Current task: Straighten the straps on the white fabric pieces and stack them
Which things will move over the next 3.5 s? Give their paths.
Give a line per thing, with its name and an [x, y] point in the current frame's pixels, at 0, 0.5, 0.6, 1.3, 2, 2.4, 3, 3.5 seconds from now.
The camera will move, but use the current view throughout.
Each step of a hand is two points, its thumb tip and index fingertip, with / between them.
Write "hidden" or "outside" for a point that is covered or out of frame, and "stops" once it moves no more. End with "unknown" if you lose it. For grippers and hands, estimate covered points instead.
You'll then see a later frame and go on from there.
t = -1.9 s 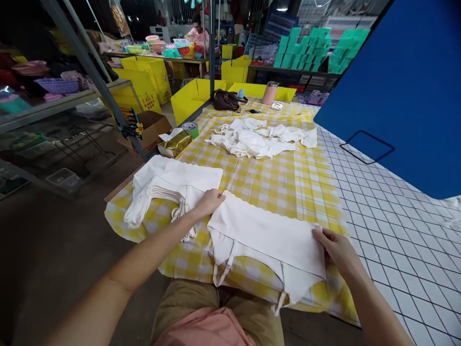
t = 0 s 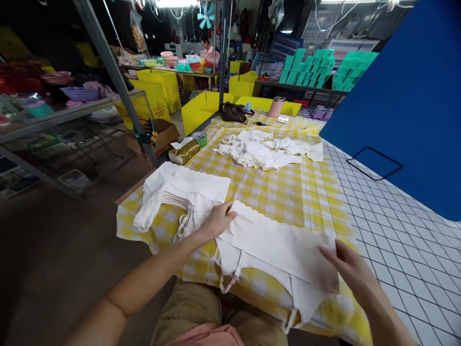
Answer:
white camisole top: [277, 250] [207, 236] [184, 204] [194, 186] [188, 186] stops
white camisole top: hidden hidden hidden hidden hidden hidden [260, 150] [257, 204]
left hand: [235, 213]/[236, 213] [117, 177]/[125, 173] [119, 162]/[124, 158] [165, 165]/[164, 167] [170, 186]/[173, 180] [173, 186]/[178, 176] [213, 206]/[222, 195] [246, 236]/[253, 211]

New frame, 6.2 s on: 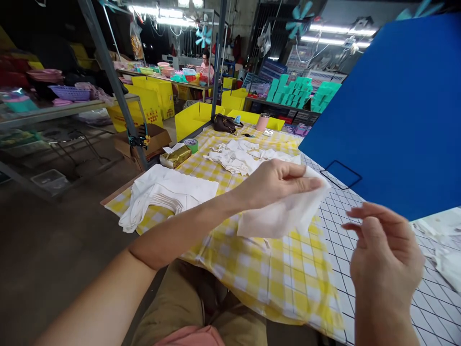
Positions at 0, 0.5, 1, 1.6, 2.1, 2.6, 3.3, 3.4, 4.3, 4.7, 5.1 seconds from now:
white camisole top: [285, 211] [298, 235] hidden [265, 235] [310, 236] [320, 259] hidden hidden [261, 242] [266, 224] [261, 216]
left hand: [330, 183]/[304, 197] [278, 252]/[270, 245] [259, 253]/[230, 248] [290, 200]/[267, 210] [335, 164]/[308, 182] [389, 207]/[352, 212] [230, 154]/[221, 165] [185, 165]/[192, 173] [229, 207]/[219, 204] [232, 194]/[231, 190] [222, 222]/[224, 220]
right hand: [355, 215]/[354, 202] [323, 195]/[318, 199] unknown

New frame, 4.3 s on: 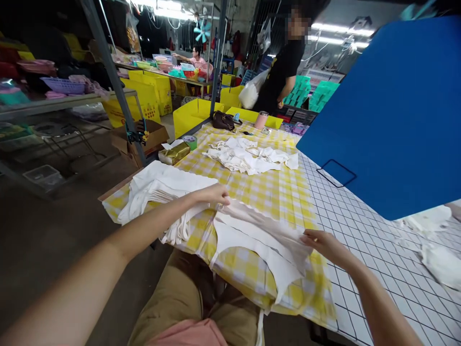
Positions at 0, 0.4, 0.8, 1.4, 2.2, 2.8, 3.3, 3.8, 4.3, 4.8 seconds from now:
white camisole top: [261, 236] [265, 220] [260, 212] [261, 220] [263, 210] [263, 210] [264, 218] [267, 218] [268, 219] [279, 222]
left hand: [228, 203]/[219, 201] [231, 191]/[230, 188] [221, 219]/[223, 217] [227, 197]/[226, 195] [230, 213]/[231, 201] [288, 244]/[292, 228] [291, 259]/[292, 235] [289, 260]/[292, 236] [296, 260]/[298, 237] [356, 299]/[344, 310]
right hand: [298, 236]/[305, 243] [297, 216]/[296, 218] [283, 246]/[280, 231] [293, 224]/[297, 232] [292, 253]/[290, 238] [268, 312]/[265, 311] outside outside outside/[396, 343] [350, 295]/[338, 287]

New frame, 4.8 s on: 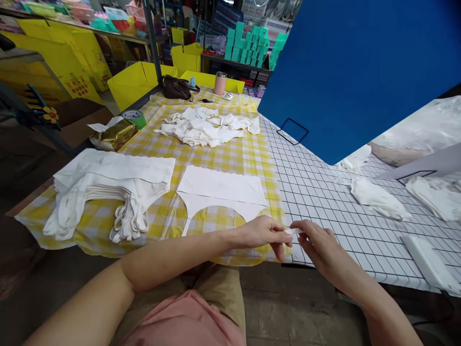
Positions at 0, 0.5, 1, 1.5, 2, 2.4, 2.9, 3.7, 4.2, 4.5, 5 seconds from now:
white camisole top: [222, 190] [222, 189] [217, 187] [216, 187] [214, 185] stops
left hand: [299, 239]/[292, 250] [276, 229]/[275, 241] [239, 200]/[237, 199] [240, 196]/[240, 198] stops
right hand: [297, 236]/[289, 232] [279, 219]/[272, 221] [261, 211]/[258, 209] [252, 200]/[245, 200] [248, 197]/[243, 199] [248, 196]/[244, 198] [247, 195]/[244, 198] [249, 194]/[244, 195] [250, 194]/[247, 193] [248, 196]/[242, 193] [247, 196]/[243, 193]

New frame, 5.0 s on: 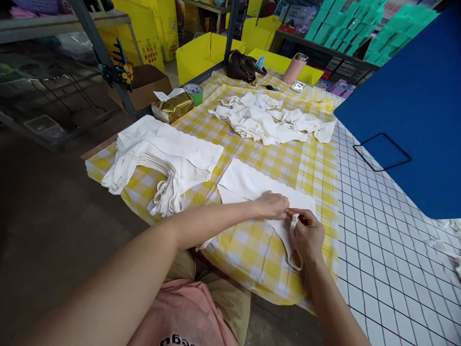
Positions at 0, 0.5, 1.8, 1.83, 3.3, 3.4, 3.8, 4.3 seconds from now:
white camisole top: [261, 190] [261, 191] [263, 198] [263, 199] [265, 202] [262, 203] stops
left hand: [285, 214]/[282, 212] [288, 216]/[284, 213] [285, 220]/[281, 215] [285, 220]/[281, 215] [232, 215]/[242, 198] [232, 215]/[242, 198] [293, 252]/[299, 243] [279, 232]/[268, 243]
right hand: [295, 218]/[289, 212] [298, 219]/[289, 215] [284, 299]/[291, 285] [283, 300]/[291, 286] unknown

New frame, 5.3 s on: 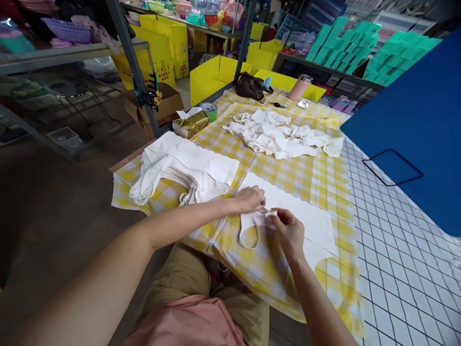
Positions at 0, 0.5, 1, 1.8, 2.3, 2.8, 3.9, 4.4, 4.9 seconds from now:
white camisole top: [285, 210] [286, 208] [287, 208] [287, 214] [289, 215] [288, 215] [288, 212] [332, 182] [278, 241]
left hand: [261, 206]/[262, 208] [265, 206]/[260, 206] [264, 206]/[261, 209] [254, 203]/[260, 211] [257, 205]/[259, 211] [256, 215]/[257, 214] [252, 180]/[253, 177] [263, 162]/[261, 164] [222, 226]/[235, 231]
right hand: [272, 214]/[271, 211] [268, 208]/[265, 205] [272, 210]/[267, 208] [260, 242]/[261, 230] [250, 265]/[250, 255] [235, 279]/[238, 258] [328, 220]/[334, 222] [404, 237]/[397, 227] [330, 295]/[317, 285]

